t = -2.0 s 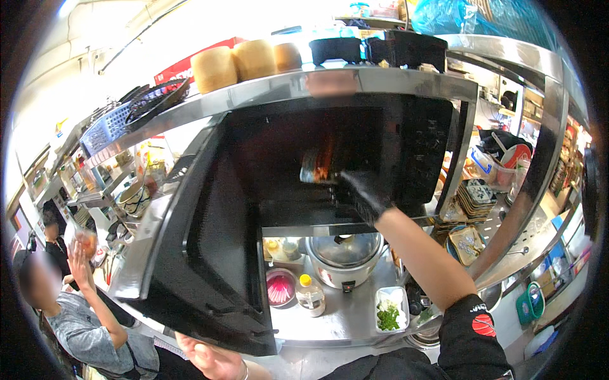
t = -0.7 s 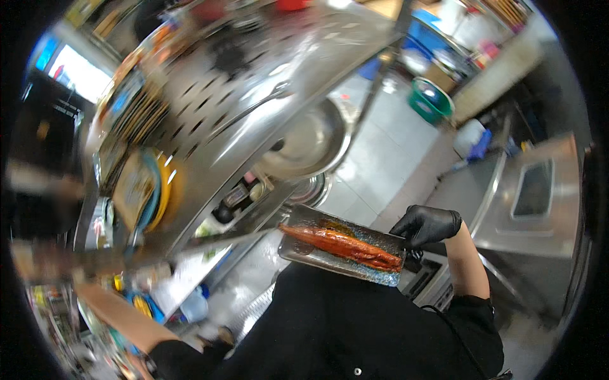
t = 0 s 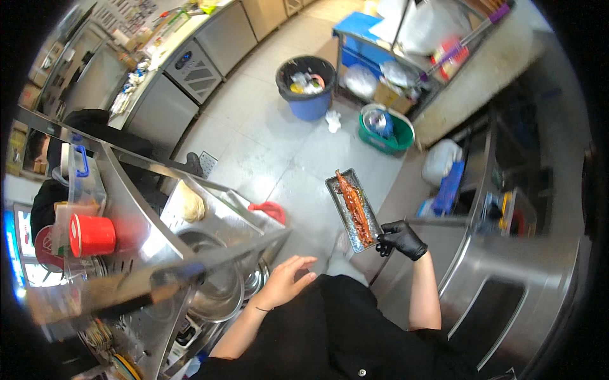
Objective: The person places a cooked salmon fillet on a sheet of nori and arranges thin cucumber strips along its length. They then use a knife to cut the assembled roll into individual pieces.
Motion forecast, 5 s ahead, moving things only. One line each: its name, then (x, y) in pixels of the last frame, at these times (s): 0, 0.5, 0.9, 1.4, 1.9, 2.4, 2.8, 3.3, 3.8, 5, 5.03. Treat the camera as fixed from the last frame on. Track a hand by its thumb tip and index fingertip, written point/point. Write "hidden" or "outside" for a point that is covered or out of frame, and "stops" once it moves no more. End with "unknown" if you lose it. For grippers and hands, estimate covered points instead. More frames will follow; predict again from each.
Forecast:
dark rectangular plate: (354, 210) (279, 79) (242, 29) (232, 0) outside stops
glazed fish fillet: (354, 207) (282, 79) (244, 31) (234, 2) outside outside outside outside outside outside outside
left hand: (315, 276)/(315, 261) (259, 138)/(259, 136) (236, 43)/(238, 45) (227, 7)/(226, 8) outside (234, 3)/(228, 7) (235, 0)/(227, 0) outside/(228, 2) outside/(229, 2) outside outside
right hand: (378, 238)/(374, 239) (296, 90)/(293, 95) (246, 44)/(243, 46) (230, 7)/(229, 9) outside outside outside outside outside outside outside

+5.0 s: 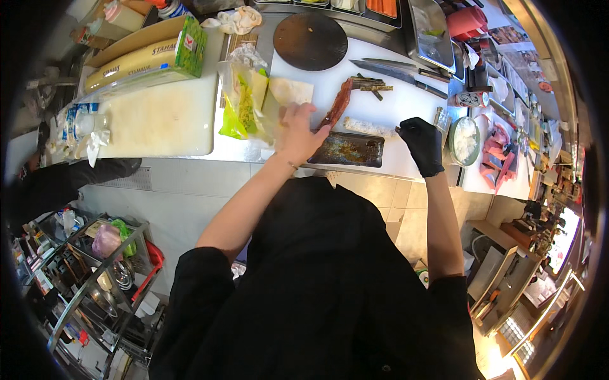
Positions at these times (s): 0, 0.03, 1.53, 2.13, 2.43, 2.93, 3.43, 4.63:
glazed fish fillet: (337, 105) (338, 103) (345, 99) (340, 106) (345, 107) (399, 118) (413, 116) (413, 116)
bunch of nori strips: (370, 85) (370, 85) (381, 84) (397, 92) stops
left hand: (328, 123)/(317, 107) (323, 125)/(313, 110) (310, 118)/(303, 108) (319, 126)/(306, 126) (317, 124)/(308, 123) (337, 118)/(334, 114) (278, 105)/(272, 100) (297, 106)/(291, 87)
right hand: (398, 129)/(400, 126) (398, 128)/(400, 125) (385, 86)/(385, 75) (340, 86)/(344, 83) (340, 93)/(343, 86) (394, 132)/(396, 130) (370, 104)/(369, 92) (428, 42)/(433, 38)

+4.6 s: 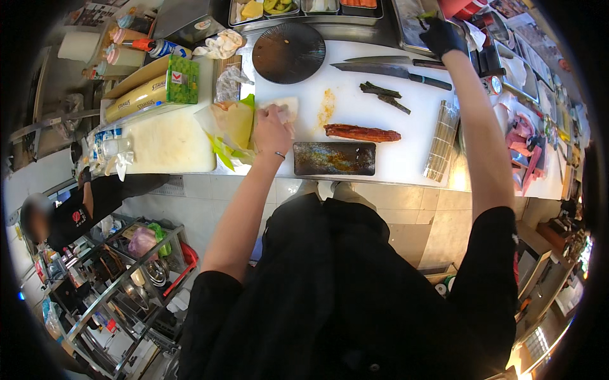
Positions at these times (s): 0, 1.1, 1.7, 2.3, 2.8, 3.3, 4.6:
glazed fish fillet: (363, 133) (349, 137) (365, 137) (362, 137) stops
white wiping cloth: (281, 114) (274, 118) (274, 118) (274, 118) (280, 115) (324, 98) (324, 97)
left hand: (285, 125)/(277, 107) (327, 143)/(330, 127) (328, 140)/(332, 126) (327, 142)/(328, 122) (278, 131)/(272, 115) (318, 113)/(325, 108) (321, 111)/(330, 105)
right hand: (412, 29)/(419, 23) (356, 144)/(352, 128) (388, 139)/(387, 112) (382, 141)/(382, 130) (384, 139)/(377, 121) (417, 157)/(418, 139) (410, 159)/(409, 145)

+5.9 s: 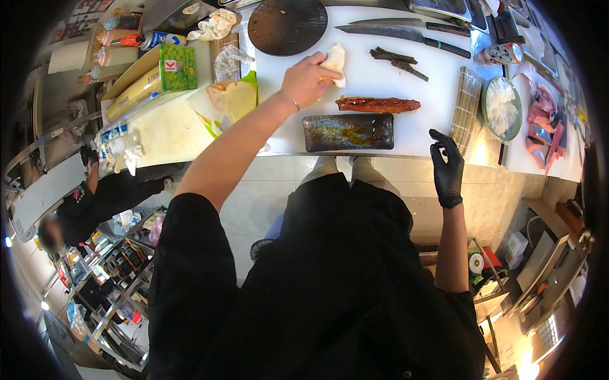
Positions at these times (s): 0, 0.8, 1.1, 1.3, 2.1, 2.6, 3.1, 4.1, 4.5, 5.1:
dark rectangular plate: (348, 132) (348, 132) (344, 138) (326, 51) (297, 11) stops
white wiping cloth: (334, 65) (264, 95) (264, 95) (264, 95) (308, 77) (320, 110) (283, 117) (279, 112) stops
thin nori strip: hidden hidden hidden hidden hidden hidden hidden (347, 87) (344, 108) (345, 104)
left hand: (324, 85)/(335, 79) (290, 125)/(280, 112) (296, 136)/(293, 140) (266, 53)/(267, 78) (312, 85)/(322, 72) (322, 114)/(327, 106) (280, 126)/(277, 107) (343, 99)/(342, 91) (346, 124)/(353, 120) (352, 116)/(356, 117)
right hand: (434, 146)/(432, 132) (401, 132)/(401, 124) (391, 151)/(389, 145) (391, 68)/(386, 77) (421, 88)/(412, 80) (424, 176)/(420, 165) (356, 110)/(352, 99) (362, 72)/(353, 69) (354, 86)/(346, 82) (353, 79)/(348, 73)

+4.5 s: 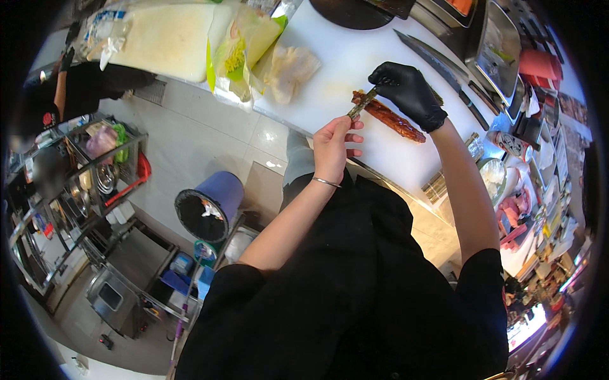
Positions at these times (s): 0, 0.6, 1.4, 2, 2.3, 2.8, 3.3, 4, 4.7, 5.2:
thin nori strip: hidden hidden hidden hidden hidden (436, 85) (369, 107) (369, 105) (365, 104) hidden
left hand: (349, 117)/(357, 117) (357, 113)/(358, 117) (360, 103)/(358, 109) (339, 100)/(339, 94) (412, 83)/(415, 75) (424, 82)/(416, 73) (359, 120)/(350, 115) (359, 116)/(342, 120) (360, 111)/(340, 108) (405, 79)/(405, 66)
right hand: (379, 88)/(373, 80) (380, 81)/(379, 74) (372, 87)/(372, 82) (418, 84)/(410, 74) (445, 109)/(443, 100) (447, 93)/(443, 81) (376, 97)/(371, 90) (376, 90)/(374, 75) (371, 97)/(370, 98) (461, 125)/(457, 112)

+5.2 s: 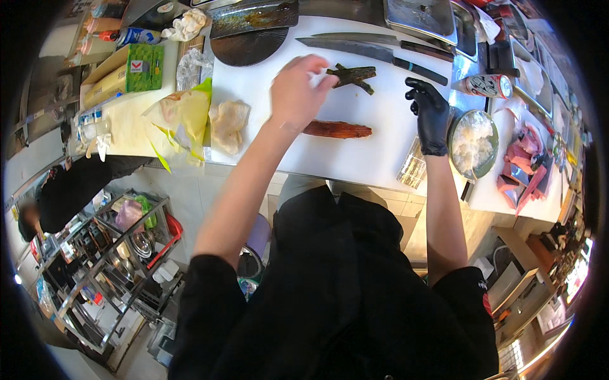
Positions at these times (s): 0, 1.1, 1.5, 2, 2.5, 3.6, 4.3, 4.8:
thin nori strip: hidden (360, 70) (371, 58) (372, 101) (324, 132) (317, 126) (314, 125) hidden
left hand: (325, 83)/(319, 71) (338, 72)/(343, 68) (355, 65)/(358, 58) (331, 72)/(322, 56) (317, 149)/(313, 142) (312, 141)/(301, 151) (308, 139)/(292, 144) (344, 75)/(336, 70)
right hand: (413, 95)/(403, 83) (375, 64)/(369, 59) (385, 61)/(377, 53) (388, 92)/(376, 74) (328, 112)/(321, 105) (321, 106)/(323, 100) (320, 114)/(319, 116) (413, 77)/(402, 71)

